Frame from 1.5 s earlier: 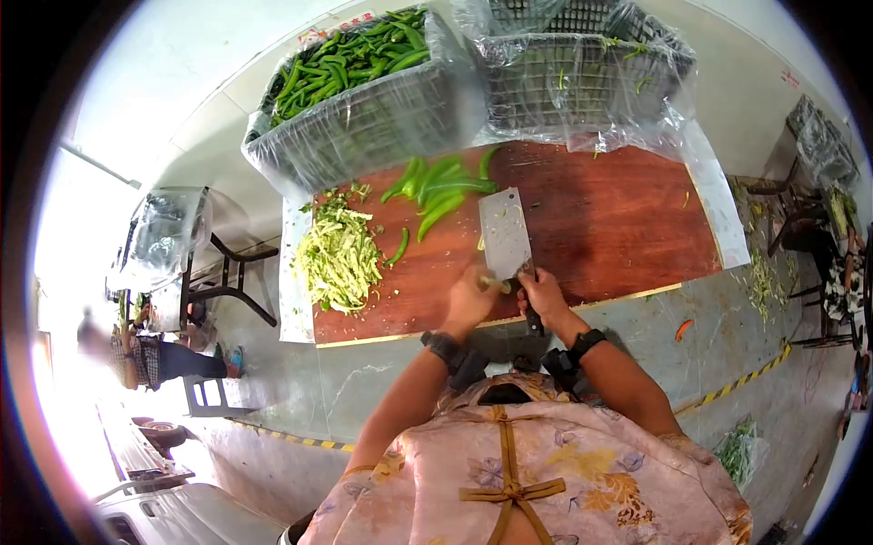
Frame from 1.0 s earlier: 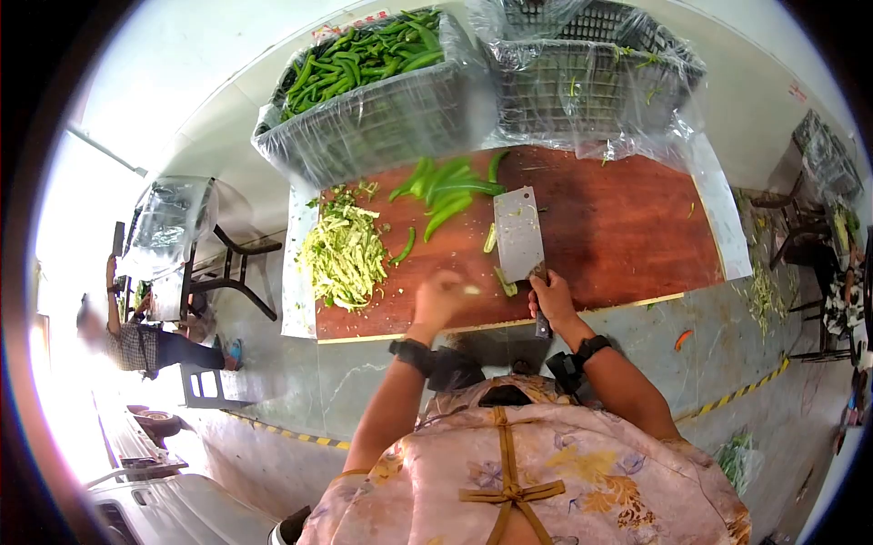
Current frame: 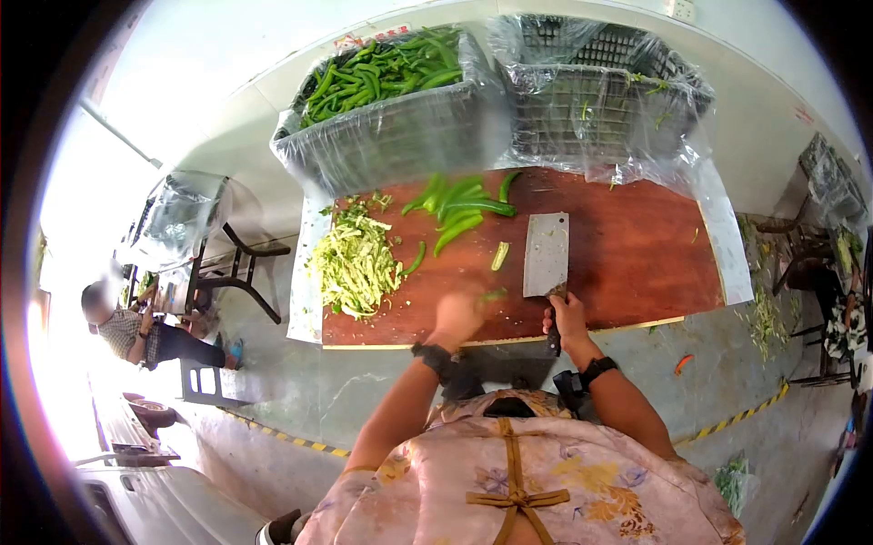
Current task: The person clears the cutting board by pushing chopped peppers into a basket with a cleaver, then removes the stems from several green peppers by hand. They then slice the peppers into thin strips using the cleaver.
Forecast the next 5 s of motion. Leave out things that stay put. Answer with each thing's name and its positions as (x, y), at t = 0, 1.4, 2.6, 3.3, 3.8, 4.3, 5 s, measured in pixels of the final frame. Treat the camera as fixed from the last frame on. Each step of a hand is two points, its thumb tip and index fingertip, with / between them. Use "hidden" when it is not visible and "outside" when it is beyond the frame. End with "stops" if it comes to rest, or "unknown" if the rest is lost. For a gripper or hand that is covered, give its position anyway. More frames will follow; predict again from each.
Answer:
steel cleaver: (547, 262) (543, 264) (590, 255) (566, 249) (511, 263) (503, 261) (495, 252)
short split green pepper piece: (492, 296) (426, 296) (537, 252) stops
short split green pepper piece: (499, 256) (499, 256) (500, 251) (482, 293) stops
left hand: (480, 299)/(479, 292) (421, 303)/(431, 305) (510, 265)/(511, 258) (481, 303)/(486, 292) (482, 305)/(482, 289) (485, 307)/(480, 286) (480, 304)/(479, 281)
right hand: (550, 291)/(551, 293) (550, 293)/(549, 295) (585, 281)/(586, 283) (564, 285)/(565, 289) (520, 299)/(524, 302) (512, 300)/(519, 301) (502, 288)/(512, 286)

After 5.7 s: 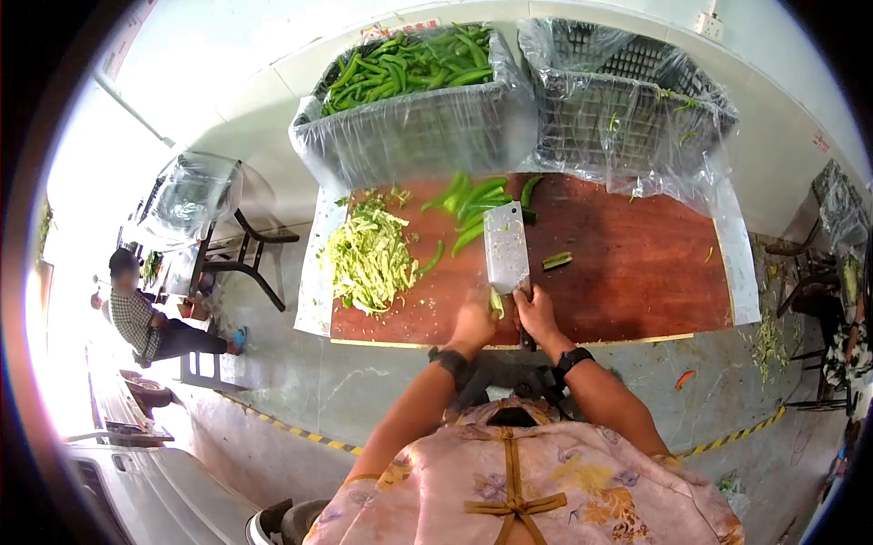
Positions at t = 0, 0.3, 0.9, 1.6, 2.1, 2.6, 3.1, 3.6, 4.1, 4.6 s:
steel cleaver: (507, 255) (506, 263) (511, 265) (516, 276) (515, 278) (532, 270) (600, 259) stops
short split green pepper piece: (496, 301) (495, 300) (499, 303) (507, 313) (496, 316) (496, 297) (501, 251) (573, 233) stops
thin pale pepper strip: hidden hidden hidden (512, 310) (438, 288) (409, 289) stops
left hand: (493, 309)/(489, 281) (493, 307)/(489, 279) (490, 307)/(498, 288) (498, 314)/(502, 308) (430, 293)/(426, 282) (501, 318)/(505, 304) (494, 278)/(492, 260) (479, 315)/(480, 304) (455, 249)/(452, 242) (466, 257)/(465, 244)
right hand: (513, 287)/(520, 289) (517, 293)/(522, 295) (522, 300)/(528, 301) (522, 305)/(524, 307) (522, 306)/(525, 309) (539, 301)/(537, 306) (597, 285)/(594, 289) stops

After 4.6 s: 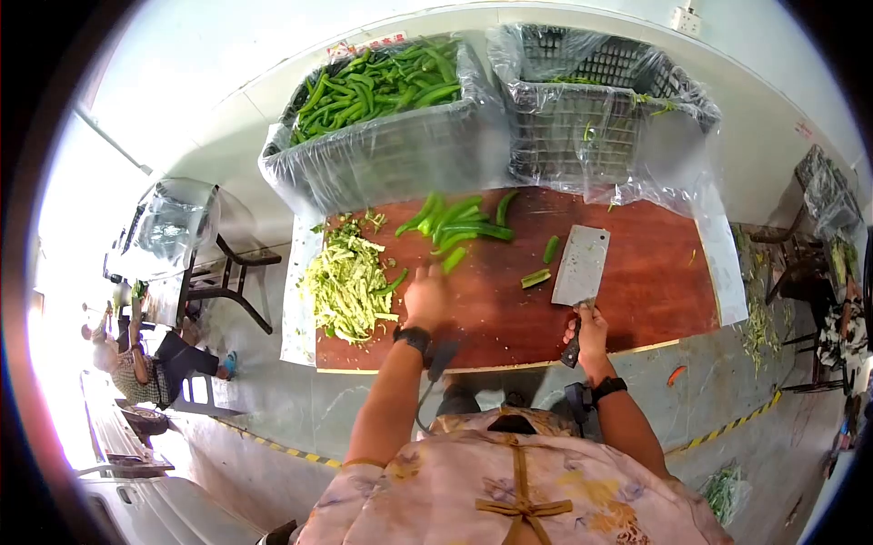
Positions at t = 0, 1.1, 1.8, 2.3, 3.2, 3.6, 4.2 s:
steel cleaver: (580, 274) (523, 329) (520, 341) (514, 348) (508, 362) (506, 356) (495, 364)
long green pepper: (452, 260) (482, 325) (486, 326) (478, 330) (480, 334) (477, 336) (472, 335)
left hand: (443, 281)/(441, 268) (472, 326)/(474, 317) (472, 337)/(482, 319) (469, 343)/(484, 327) (473, 349)/(490, 329) (475, 353)/(491, 334) (467, 351)/(482, 334)
right hand: (582, 301)/(577, 306) (544, 354)/(540, 365) (538, 369)/(530, 380) (530, 377)/(520, 385) (517, 393)/(508, 401) (514, 387)/(505, 395) (500, 394)/(493, 401)

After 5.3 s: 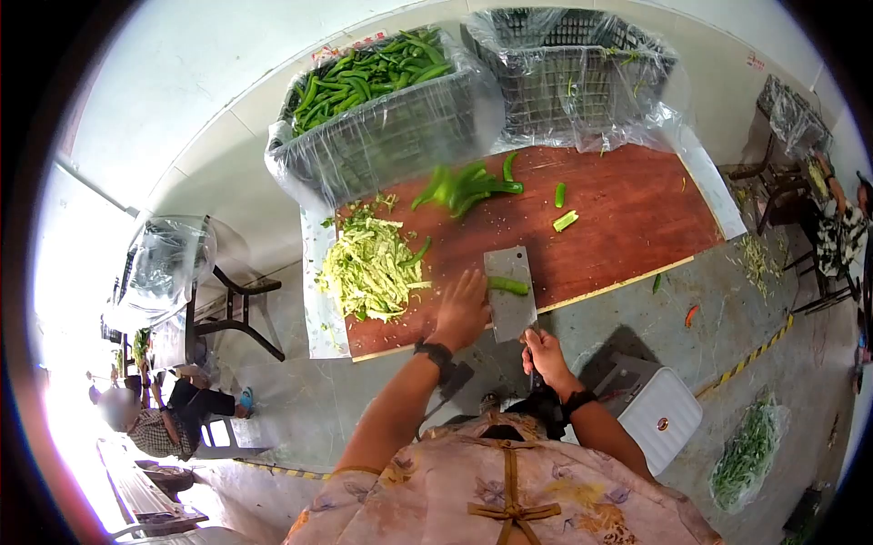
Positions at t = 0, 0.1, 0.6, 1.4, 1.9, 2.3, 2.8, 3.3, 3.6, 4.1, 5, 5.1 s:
steel cleaver: (513, 300) (515, 305) (502, 301) (503, 319) (505, 319) (506, 321) (512, 323) (567, 267) (559, 246) (549, 237) (544, 231) (540, 233)
long green pepper: (505, 285) (504, 286) (500, 283) (496, 287) (498, 287) (498, 290) (469, 239) stops
left hand: (487, 306)/(482, 273) (487, 306)/(482, 273) (464, 305)/(464, 282) (456, 294)/(459, 289) (461, 295)/(462, 286) (468, 293)/(466, 283) (456, 272)/(453, 259) (494, 297)/(492, 286) (496, 295)/(494, 284) (510, 298)/(513, 284) stops
right hand: (528, 328)/(523, 340) (531, 334)/(526, 345) (521, 325)/(519, 338) (528, 342)/(529, 354) (532, 339)/(533, 352) (530, 341)/(531, 354) (540, 347)/(541, 361) (577, 308)/(575, 312) (569, 285)/(569, 289) (557, 271)/(560, 276) stops

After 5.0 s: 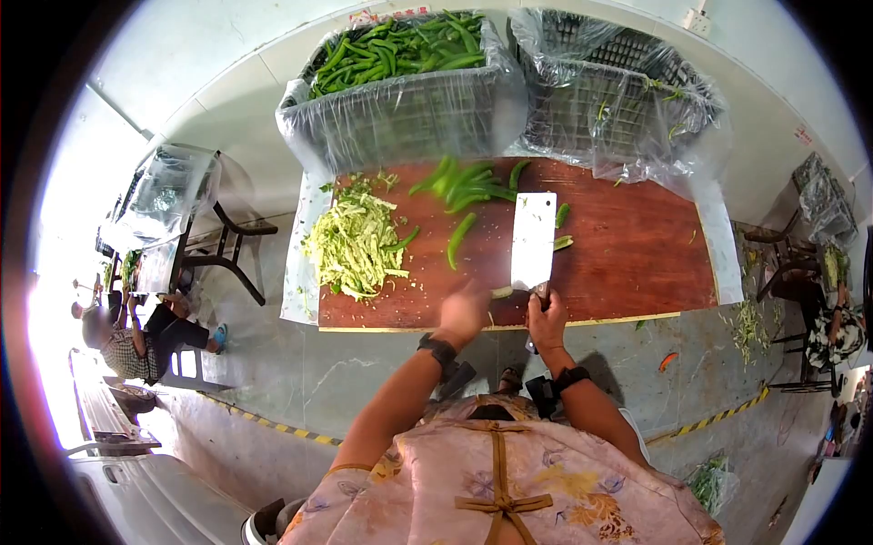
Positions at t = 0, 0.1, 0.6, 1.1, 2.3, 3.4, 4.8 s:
steel cleaver: (533, 249) (529, 251) (538, 260) (537, 263) (508, 261) (497, 274) (494, 323)
pale lengthwise pepper half: (501, 292) (500, 291) (500, 295) (503, 296) (502, 297) (496, 297) (454, 278)
left hand: (484, 302)/(487, 293) (483, 301)/(488, 292) (483, 298)/(485, 294) (485, 298)/(487, 294) (486, 299)/(489, 289) (484, 298)/(488, 290) (449, 312)/(448, 306)
right hand: (534, 291)/(535, 295) (531, 292)/(534, 295) (534, 299)/(535, 302) (533, 300)/(533, 303) (531, 302)/(537, 299) (532, 302)/(540, 296) (518, 382)/(508, 353)

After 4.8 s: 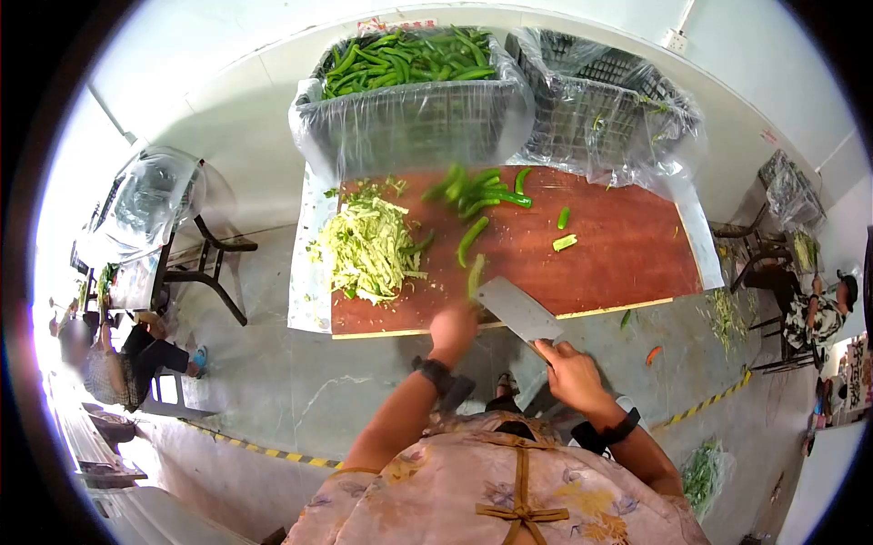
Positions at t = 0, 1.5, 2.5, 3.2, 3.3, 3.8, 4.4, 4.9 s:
steel cleaver: (524, 313) (521, 306) (509, 306) (499, 298) (493, 290) (470, 276) (532, 263) (531, 294)
pale lengthwise pepper half: (475, 277) (464, 273) (457, 269) (455, 268) (451, 266) (428, 261) (458, 264) (459, 274)
left hand: (470, 311)/(468, 305) (467, 317)/(468, 297) (472, 319)/(474, 307) (470, 318)/(472, 308) (471, 318)/(473, 307) (471, 316)/(475, 307) (465, 283)/(468, 272) (462, 287)/(453, 286)
right hand: (551, 367)/(539, 340) (543, 363)/(532, 336) (537, 362)/(520, 335) (522, 349)/(507, 326) (517, 346)/(503, 320) (502, 326)/(483, 303) (559, 320)/(547, 297) (557, 348)/(547, 326)

